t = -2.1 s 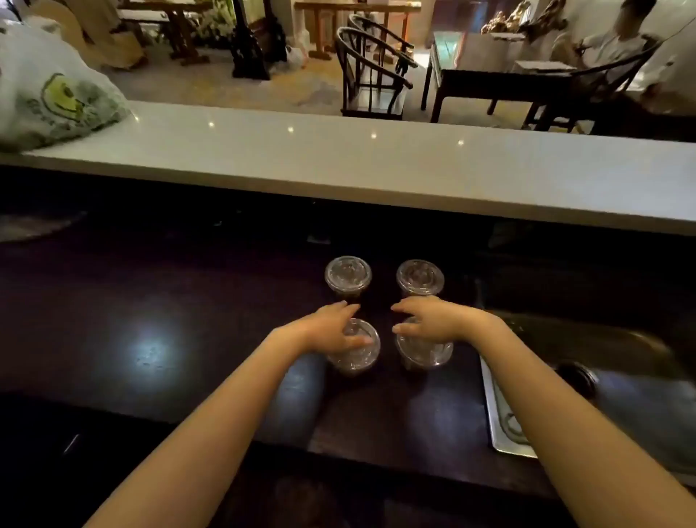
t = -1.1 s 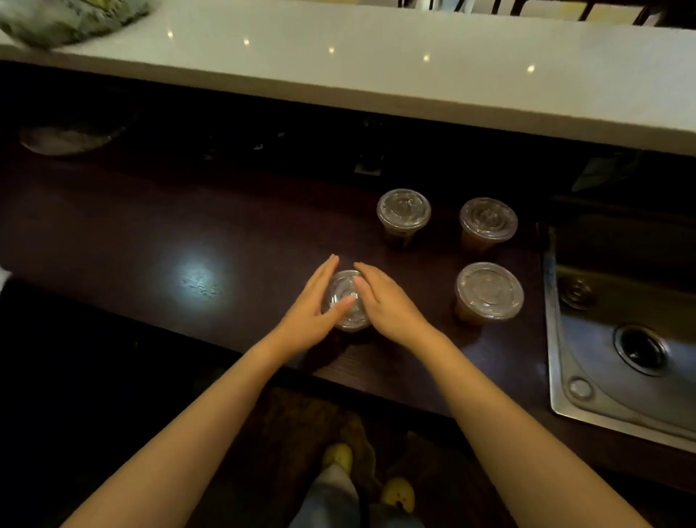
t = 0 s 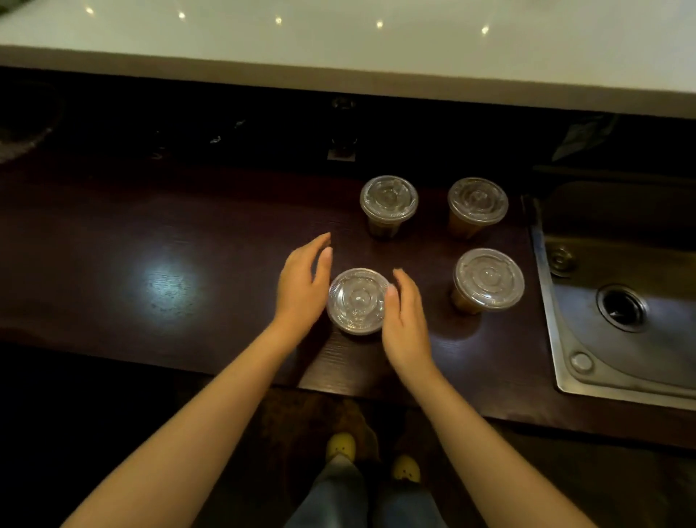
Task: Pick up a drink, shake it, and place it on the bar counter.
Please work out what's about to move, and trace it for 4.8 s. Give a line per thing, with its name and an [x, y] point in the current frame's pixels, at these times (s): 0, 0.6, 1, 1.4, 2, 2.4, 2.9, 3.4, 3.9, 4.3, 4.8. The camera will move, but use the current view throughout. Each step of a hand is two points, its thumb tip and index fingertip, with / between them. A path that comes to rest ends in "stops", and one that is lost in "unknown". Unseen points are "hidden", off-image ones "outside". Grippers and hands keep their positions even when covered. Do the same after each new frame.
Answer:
lidded plastic cup of orange drink: [359, 302] [363, 296] [356, 304] [366, 307] [366, 303] [364, 304] [362, 304] [415, 216] [527, 65] [547, 63] [550, 82]
left hand: [328, 250]/[327, 231] [350, 280]/[345, 252] [362, 272]/[364, 243] [388, 290]/[376, 253] [380, 278]/[374, 247] [383, 282]/[377, 247] [385, 290]/[373, 250] [437, 150]/[435, 113] [536, 72]/outside [549, 136]/outside [570, 83]/outside
right hand: [389, 287]/[393, 268] [374, 266]/[358, 266] [382, 319]/[379, 290] [352, 337]/[361, 282] [345, 330]/[370, 287] [337, 329]/[366, 285] [342, 327]/[353, 288] [386, 252]/[415, 184] [538, 93]/outside outside/[550, 39] [642, 16]/[553, 20]

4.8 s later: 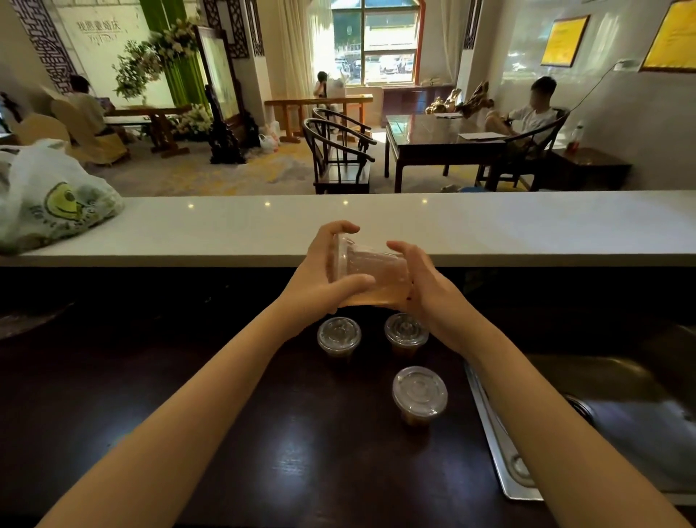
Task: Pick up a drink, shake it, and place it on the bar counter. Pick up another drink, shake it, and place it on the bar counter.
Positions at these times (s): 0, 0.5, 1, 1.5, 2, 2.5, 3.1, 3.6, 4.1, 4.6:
lidded plastic cup of orange drink: [372, 274] [367, 271] [372, 254] [364, 204] [380, 190] [380, 190] [369, 174] [318, 247] [278, 347] [268, 366]
left hand: [375, 277]/[362, 225] [366, 240]/[346, 208] [383, 276]/[353, 220] [374, 221]/[346, 197] [386, 198]/[359, 187] [370, 163]/[378, 179] [381, 142]/[377, 123] [336, 244]/[346, 200] [290, 369]/[288, 319] [281, 382]/[276, 334]
right hand: [399, 250]/[379, 245] [375, 273]/[380, 242] [392, 258]/[376, 238] [352, 193]/[369, 163] [364, 182]/[380, 154] [401, 146]/[400, 171] [357, 186]/[383, 169] [306, 271]/[327, 237] [319, 350]/[341, 312] [320, 356]/[336, 316]

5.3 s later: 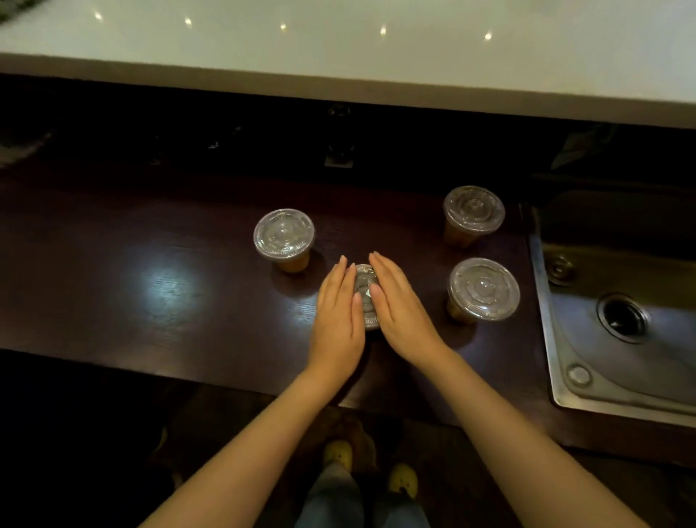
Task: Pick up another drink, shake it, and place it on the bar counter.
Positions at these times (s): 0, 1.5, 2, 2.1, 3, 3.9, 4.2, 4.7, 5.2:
lidded plastic cup of dark drink: [365, 297] [350, 296] [350, 308] [350, 306] [389, 175] [470, 91] [487, 92] [472, 102] [457, 119]
left hand: [358, 292]/[354, 262] [357, 278]/[332, 245] [376, 284]/[363, 249] [374, 287]/[364, 249] [429, 105]/[400, 100] [483, 63]/[463, 35] [505, 141]/outside [491, 116]/outside [458, 178]/outside
right hand: [372, 283]/[370, 253] [338, 329]/[355, 283] [333, 337]/[354, 285] [331, 336]/[355, 282] [374, 214]/[407, 141] [482, 145]/[520, 10] [559, 40]/[473, 92] [538, 70]/[494, 58] [491, 98]/[451, 89]

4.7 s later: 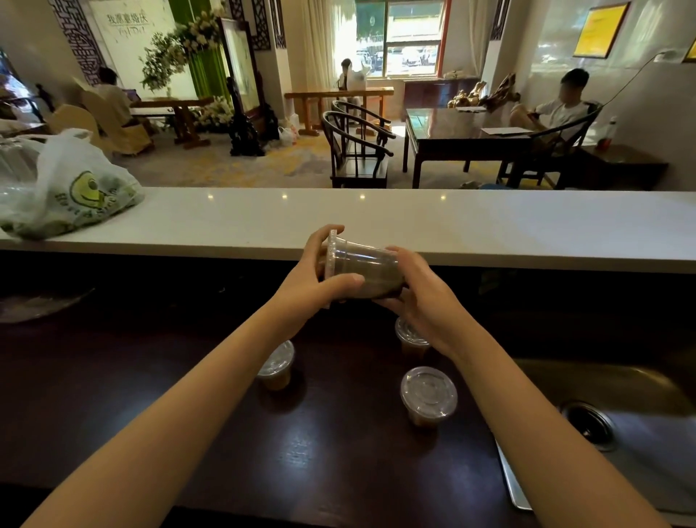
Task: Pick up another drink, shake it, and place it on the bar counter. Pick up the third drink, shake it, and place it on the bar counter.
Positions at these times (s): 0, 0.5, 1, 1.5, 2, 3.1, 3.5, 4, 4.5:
lidded plastic cup of dark drink: [363, 270] [359, 277] [359, 241] [368, 224] [359, 230] [343, 283] [339, 344] [337, 349] [333, 355]
lidded plastic cup of amber drink: [427, 396] [427, 396] [427, 396] [427, 396] [427, 396] [427, 396] [423, 393] [384, 422] [377, 433]
left hand: [365, 278]/[347, 223] [361, 307]/[346, 226] [365, 268]/[345, 235] [362, 226]/[345, 217] [355, 203]/[360, 214] [348, 295]/[360, 250] [347, 363]/[343, 318] [352, 367]/[338, 321] [367, 421]/[363, 397]
right hand: [389, 257]/[377, 248] [372, 268]/[360, 261] [349, 244]/[355, 207] [356, 216]/[368, 192] [389, 199]/[370, 225] [346, 317]/[359, 285] [402, 401]/[419, 360] [361, 440]/[381, 392] [384, 414]/[377, 393]

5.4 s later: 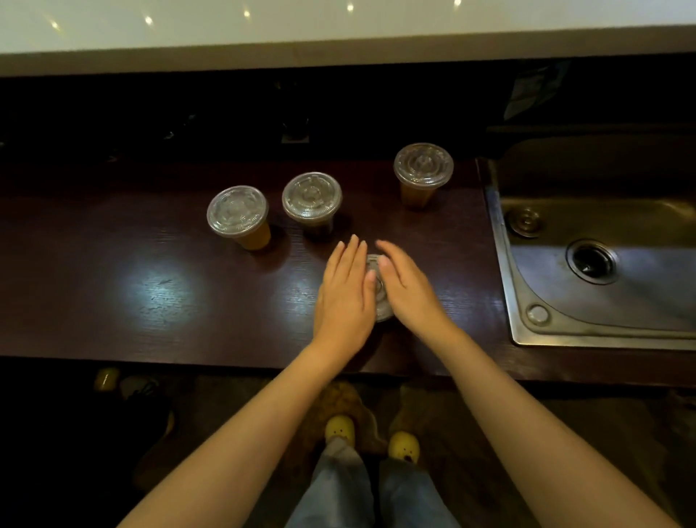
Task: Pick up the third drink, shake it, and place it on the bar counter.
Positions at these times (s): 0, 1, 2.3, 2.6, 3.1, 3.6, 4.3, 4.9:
lidded plastic cup of amber drink: [375, 288] [378, 291] [362, 275] [401, 181] outside outside outside outside
left hand: [373, 267]/[364, 240] [397, 270]/[387, 235] [377, 249]/[359, 215] [398, 110]/[393, 69] outside outside outside outside
right hand: [382, 257]/[378, 240] [359, 314]/[368, 257] [339, 303]/[353, 246] [369, 223]/[390, 155] [411, 24]/outside outside outside outside

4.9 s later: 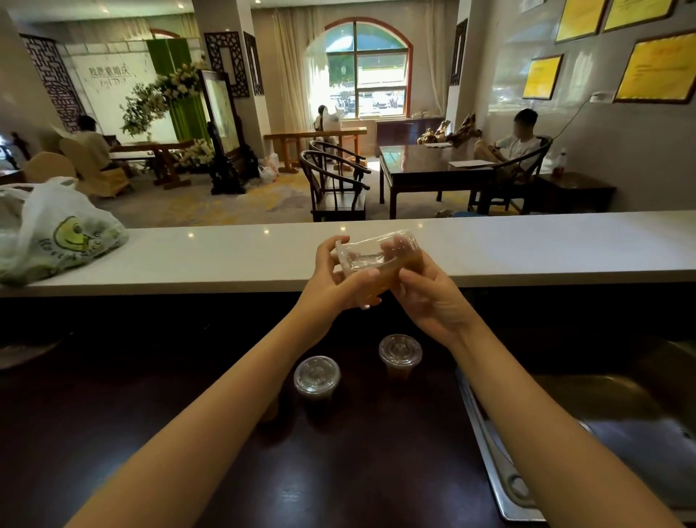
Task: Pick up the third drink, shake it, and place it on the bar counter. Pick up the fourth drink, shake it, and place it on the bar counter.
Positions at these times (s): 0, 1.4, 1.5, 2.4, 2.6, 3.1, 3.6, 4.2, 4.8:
lidded plastic cup of amber drink: [377, 263] [356, 202] [351, 192] [351, 291] [344, 336] [312, 405] [287, 436] stops
lidded plastic cup of brown drink: [400, 356] [400, 356] [400, 356] [400, 356] [400, 356] [395, 353] [385, 375] [358, 454] [364, 453]
left hand: [379, 273]/[353, 236] [349, 182]/[352, 192] [350, 174]/[348, 160] [359, 286]/[364, 248] [351, 337]/[356, 295] [320, 426]/[316, 368] [301, 462]/[293, 399] [306, 454]/[283, 396] [353, 436]/[347, 415]
right hand: [393, 271]/[382, 241] [385, 170]/[366, 216] [385, 173]/[360, 210] [348, 332]/[357, 293] [376, 362]/[388, 316] [388, 368]/[402, 331] [378, 394]/[386, 350] [351, 490]/[356, 417] [365, 429]/[353, 416]

